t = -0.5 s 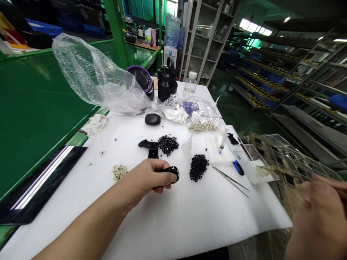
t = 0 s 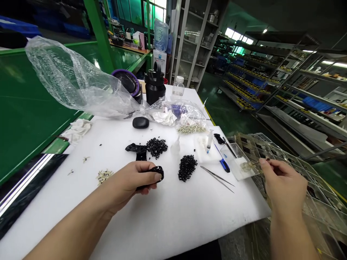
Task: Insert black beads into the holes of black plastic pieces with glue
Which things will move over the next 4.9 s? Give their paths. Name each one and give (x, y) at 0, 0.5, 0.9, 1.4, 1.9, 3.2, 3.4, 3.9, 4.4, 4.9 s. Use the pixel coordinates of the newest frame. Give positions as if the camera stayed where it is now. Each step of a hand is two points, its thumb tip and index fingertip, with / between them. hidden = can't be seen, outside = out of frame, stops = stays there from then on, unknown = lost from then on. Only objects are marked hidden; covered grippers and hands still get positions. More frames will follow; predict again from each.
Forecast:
black plastic toy car piece: (154, 174) (157, 174) (161, 177) (161, 178) (162, 178) (161, 199) (155, 207) (169, 198) (180, 187) (179, 189)
left hand: (164, 176)/(155, 182) (165, 171)/(157, 181) (166, 177)/(164, 184) (168, 178)/(165, 185) (168, 177)/(166, 185) (153, 162)/(153, 162) (151, 159)/(152, 165) (146, 163)/(142, 167) (157, 172)/(162, 174) (165, 172)/(169, 175)

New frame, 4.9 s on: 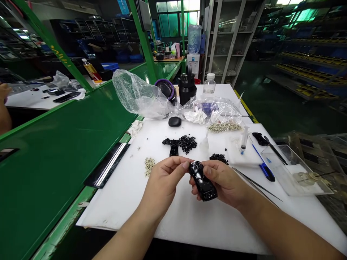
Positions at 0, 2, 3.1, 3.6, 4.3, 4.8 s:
black plastic toy car piece: (203, 181) (188, 178) (192, 190) (191, 190) (195, 198) (212, 213)
thin metal applicator rod: (321, 176) hidden (202, 192) (205, 187) (337, 176) (317, 179)
left hand: (191, 163)/(194, 166) (182, 160)/(184, 160) (187, 169)/(191, 171) (186, 169)/(191, 171) (195, 176)/(194, 174) (201, 183)/(202, 181)

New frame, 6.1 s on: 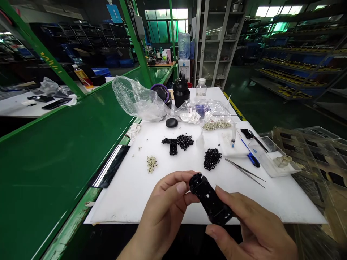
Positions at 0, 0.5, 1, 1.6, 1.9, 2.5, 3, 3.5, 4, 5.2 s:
black plastic toy car piece: (211, 199) (117, 179) (137, 200) (176, 199) (176, 198) (183, 187) (183, 189) (184, 189) (182, 191) (188, 190)
left hand: (189, 183)/(193, 176) (126, 181)/(123, 175) (143, 202)/(142, 201) (156, 166)/(158, 163) (158, 164)/(159, 164) (167, 188)/(173, 185) (168, 187)/(172, 183) (168, 188)/(172, 184) (172, 184)/(169, 184) (182, 200)/(181, 180)

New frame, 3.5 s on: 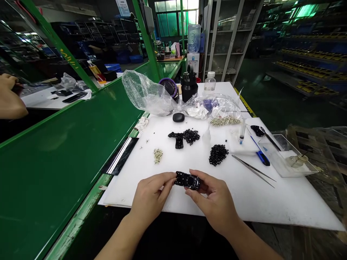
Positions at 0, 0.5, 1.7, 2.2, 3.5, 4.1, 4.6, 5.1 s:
black plastic toy car piece: (188, 181) (186, 182) (192, 182) (193, 193) (181, 190) hidden hidden hidden
black plastic toy car piece: (175, 135) (175, 135) (175, 135) (175, 135) (175, 135) (175, 135) (175, 135) (168, 146)
left hand: (173, 179)/(177, 175) (177, 176)/(173, 175) (186, 191)/(186, 172) (192, 202)/(201, 179) (171, 196)/(180, 181) unknown
right hand: (187, 191)/(187, 172) (188, 195)/(186, 176) (196, 191)/(194, 172) (193, 196)/(191, 179) (184, 203)/(183, 179) (284, 203)/(283, 191) (240, 180)/(236, 174) (203, 138)/(206, 127)

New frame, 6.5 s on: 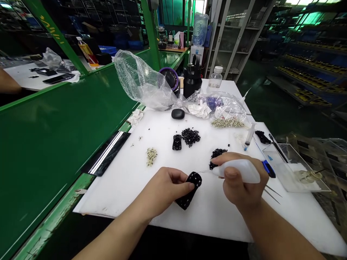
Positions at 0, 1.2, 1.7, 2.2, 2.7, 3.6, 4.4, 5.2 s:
black plastic toy car piece: (188, 191) (189, 191) (186, 187) (186, 188) (186, 187) (181, 184) (180, 180) (178, 181)
white squeeze glue bottle: (239, 171) (241, 169) (245, 174) (244, 172) (245, 172) (204, 143) (196, 148) (196, 148)
small syringe with blue tip: (249, 136) (249, 136) (249, 136) (249, 136) (249, 136) (249, 136) (231, 169) (212, 185)
left hand: (197, 185)/(191, 191) (197, 185)/(193, 192) (195, 182)/(189, 188) (195, 182)/(189, 189) (195, 181)/(189, 189) (188, 181)/(182, 184) (182, 178)/(180, 180) (183, 179)/(180, 181)
right hand: (221, 169)/(216, 165) (227, 165)/(218, 162) (232, 169)/(220, 167) (228, 167)/(220, 169) (229, 167)/(221, 168) (200, 146)/(198, 140) (291, 158)/(234, 186) (226, 169)/(216, 203)

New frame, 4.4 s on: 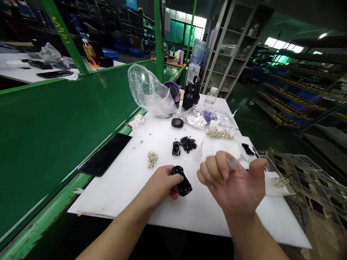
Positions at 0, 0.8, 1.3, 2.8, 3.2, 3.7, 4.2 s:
black plastic toy car piece: (182, 181) (181, 182) (181, 182) (182, 182) (181, 180) (182, 181) (189, 189)
small syringe with blue tip: (230, 165) (214, 179) (213, 181) (214, 181) (206, 180) (238, 152) (241, 147)
left hand: (184, 179)/(181, 181) (185, 180)/(182, 182) (185, 181)/(181, 182) (185, 181)/(181, 182) (185, 180)/(180, 181) (187, 177)/(181, 181) (192, 187)/(185, 190)
right hand: (266, 157)/(232, 178) (226, 167)/(217, 195) (224, 169)/(216, 196) (225, 172)/(220, 198) (217, 176)/(209, 203) (246, 138)/(243, 144) (193, 185)/(189, 181)

